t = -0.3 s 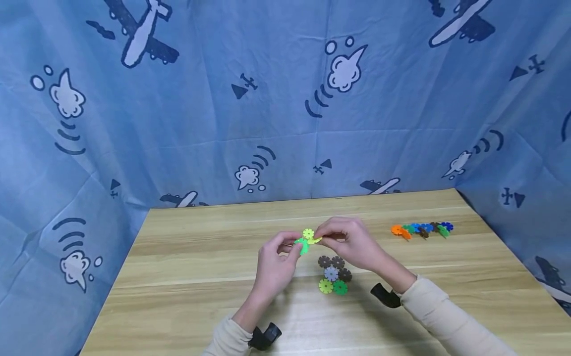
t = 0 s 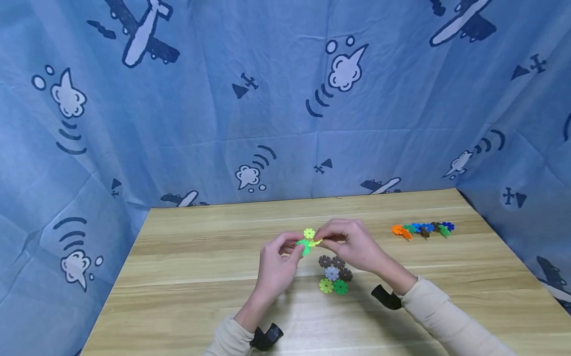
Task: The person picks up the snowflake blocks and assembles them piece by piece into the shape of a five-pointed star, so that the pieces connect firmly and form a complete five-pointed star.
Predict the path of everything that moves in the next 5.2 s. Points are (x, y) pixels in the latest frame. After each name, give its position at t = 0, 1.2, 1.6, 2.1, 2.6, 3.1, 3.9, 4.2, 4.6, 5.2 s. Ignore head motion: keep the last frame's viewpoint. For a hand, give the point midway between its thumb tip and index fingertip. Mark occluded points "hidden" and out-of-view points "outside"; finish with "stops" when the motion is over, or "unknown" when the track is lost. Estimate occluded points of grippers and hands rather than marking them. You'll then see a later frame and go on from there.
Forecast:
yellow snowflake block: (316, 242) (309, 248) (303, 242) (300, 235) (301, 235) (303, 237) (305, 236) (306, 239) stops
brown snowflake block: (325, 261) (325, 261) (325, 261) (323, 262) (324, 260) (328, 259) (317, 239) (317, 243) (317, 247) (317, 249)
right hand: (326, 243) (321, 246) (323, 233) (333, 258) (334, 260) (335, 262) (329, 242) (327, 245) stops

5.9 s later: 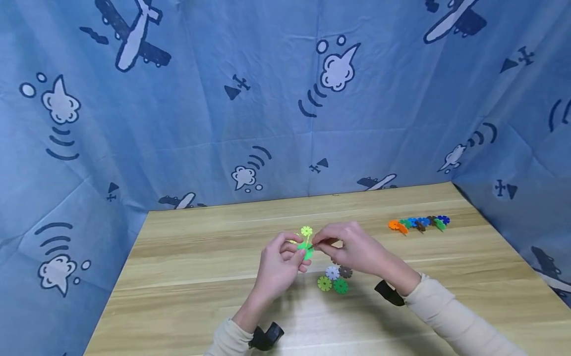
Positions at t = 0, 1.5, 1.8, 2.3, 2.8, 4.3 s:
green snowflake block: (306, 251) (381, 238) stops
yellow snowflake block: (307, 240) hidden hidden hidden (391, 237) (391, 237)
brown snowflake block: (315, 247) (389, 238) stops
yellow snowflake block: (293, 239) (293, 239) (293, 241) (290, 249) (299, 251) (301, 245)
brown snowflake block: (325, 236) (325, 236) (325, 236) (325, 236) (326, 235) (307, 241)
left hand: (315, 246) (302, 241) (303, 245) (298, 248) (310, 250) (313, 242)
right hand: (324, 248) (403, 243) (402, 242) (367, 218) (337, 235) (322, 243)

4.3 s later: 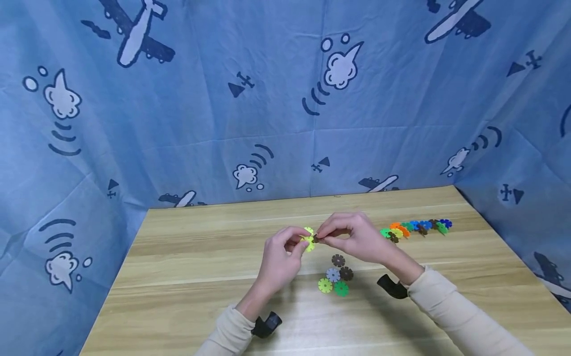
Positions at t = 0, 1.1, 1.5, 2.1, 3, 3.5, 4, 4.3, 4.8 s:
brown snowflake block: (317, 238) (318, 239) (311, 233) (307, 229) (307, 230) (311, 232) (313, 234) stops
yellow snowflake block: (325, 285) (325, 285) (325, 285) (323, 285) (324, 235) (323, 238) (322, 242) stops
right hand: (328, 240) (330, 238) (334, 227) (329, 279) (334, 238) (334, 236) (333, 242) stops

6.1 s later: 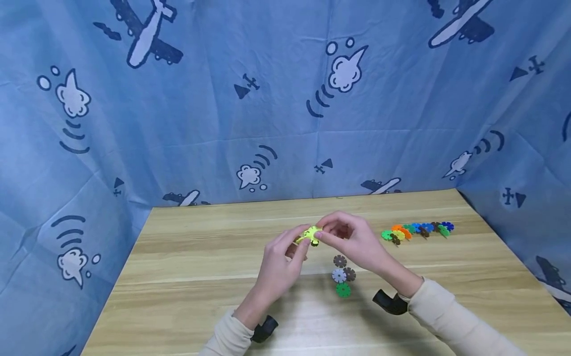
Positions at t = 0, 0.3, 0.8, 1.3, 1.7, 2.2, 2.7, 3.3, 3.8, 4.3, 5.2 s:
yellow snowflake block: (305, 237) (300, 238) (297, 240) (294, 240) (286, 237) (286, 234) (287, 236) (289, 238) (289, 234) (290, 235) (282, 236)
brown snowflake block: (314, 243) (311, 246) (306, 252) (303, 252) (296, 248) (297, 245) (298, 247) (299, 249) (298, 246) (297, 246) (288, 248)
yellow snowflake block: (314, 234) (309, 238) (311, 243) (307, 243) (299, 238) (299, 236) (300, 237) (301, 240) (301, 236) (301, 239) (294, 242)
yellow snowflake block: (310, 232) (310, 232) (310, 232) (310, 229) (304, 228) (316, 231) (315, 236) (315, 240) (314, 238) (313, 243) (305, 247)
left hand: (321, 234) (318, 234) (314, 240) (311, 240) (303, 237) (302, 235) (305, 236) (306, 239) (306, 235) (314, 240) (307, 243)
right hand: (327, 233) (324, 229) (322, 221) (321, 230) (318, 229) (326, 231) (325, 235) (323, 240) (322, 236) (325, 240) (366, 222)

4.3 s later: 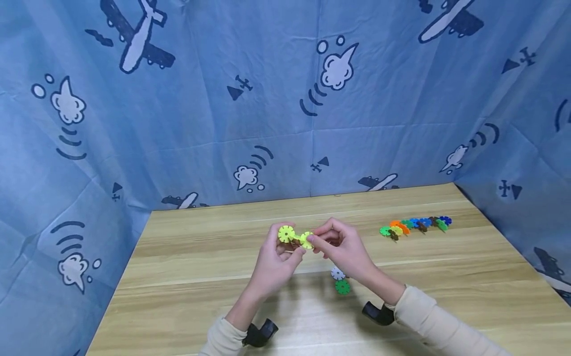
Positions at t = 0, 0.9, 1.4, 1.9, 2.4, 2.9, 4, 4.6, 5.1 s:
green snowflake block: (385, 231) (384, 230) (383, 230) (362, 213) (339, 207) (328, 224) (329, 223) (330, 215) (321, 218)
yellow snowflake block: (396, 230) hidden hidden hidden (329, 215) (317, 230) (319, 229) (324, 225) (320, 229)
brown snowflake block: (393, 235) hidden hidden (363, 225) (333, 223) (323, 236) (324, 235) (332, 227) (329, 229)
yellow snowflake block: (286, 233) (278, 235) (280, 236) (279, 235) (277, 232) (280, 232) (285, 232) (291, 235) (295, 250)
brown snowflake block: (294, 244) (284, 246) (285, 247) (284, 246) hidden hidden hidden (301, 246) (309, 258)
yellow snowflake block: (297, 237) (291, 240) (292, 242) (291, 240) (290, 236) (293, 235) (296, 236) (303, 237) (306, 248)
right hand: (321, 238) (363, 219) (394, 235) (368, 212) (344, 207) (333, 224) (334, 223) (338, 214) (334, 220)

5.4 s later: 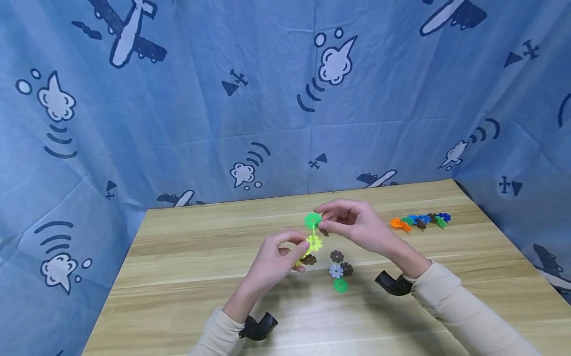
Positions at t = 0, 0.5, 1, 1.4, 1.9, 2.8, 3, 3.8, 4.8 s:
green snowflake block: (313, 221) (293, 207) (289, 206) (287, 206) (289, 208) (293, 207) (292, 207) (282, 211) (267, 220)
yellow snowflake block: (314, 231) (295, 219) (294, 216) (292, 217) (295, 218) (299, 218) (298, 218) (291, 219) (277, 225)
brown snowflake block: (323, 230) (304, 215) (302, 211) (300, 211) (303, 212) (307, 212) (306, 212) (296, 210) (279, 216)
yellow snowflake block: (298, 262) (291, 252) (294, 251) (295, 249) (298, 250) (303, 249) (303, 250) (304, 251) (298, 256)
brown snowflake block: (309, 260) (301, 246) (306, 245) (306, 242) (308, 244) (311, 244) (309, 245) (312, 241) (302, 247)
yellow snowflake block: (307, 252) (295, 241) (298, 240) (298, 239) (301, 239) (304, 239) (304, 239) (304, 239) hidden
yellow snowflake block: (314, 243) (301, 231) (302, 228) (302, 228) (305, 228) (309, 229) (307, 228) (303, 226) (288, 230)
white snowflake block: (335, 270) (335, 270) (336, 273) (327, 244) (322, 237) (321, 239) (320, 239) (320, 232) (310, 234)
left hand: (320, 244) (307, 232) (308, 231) (308, 229) (311, 232) stops
right hand: (328, 219) (342, 248) (344, 275) (338, 245) (333, 235) (332, 237) (331, 238) (333, 225) (338, 222)

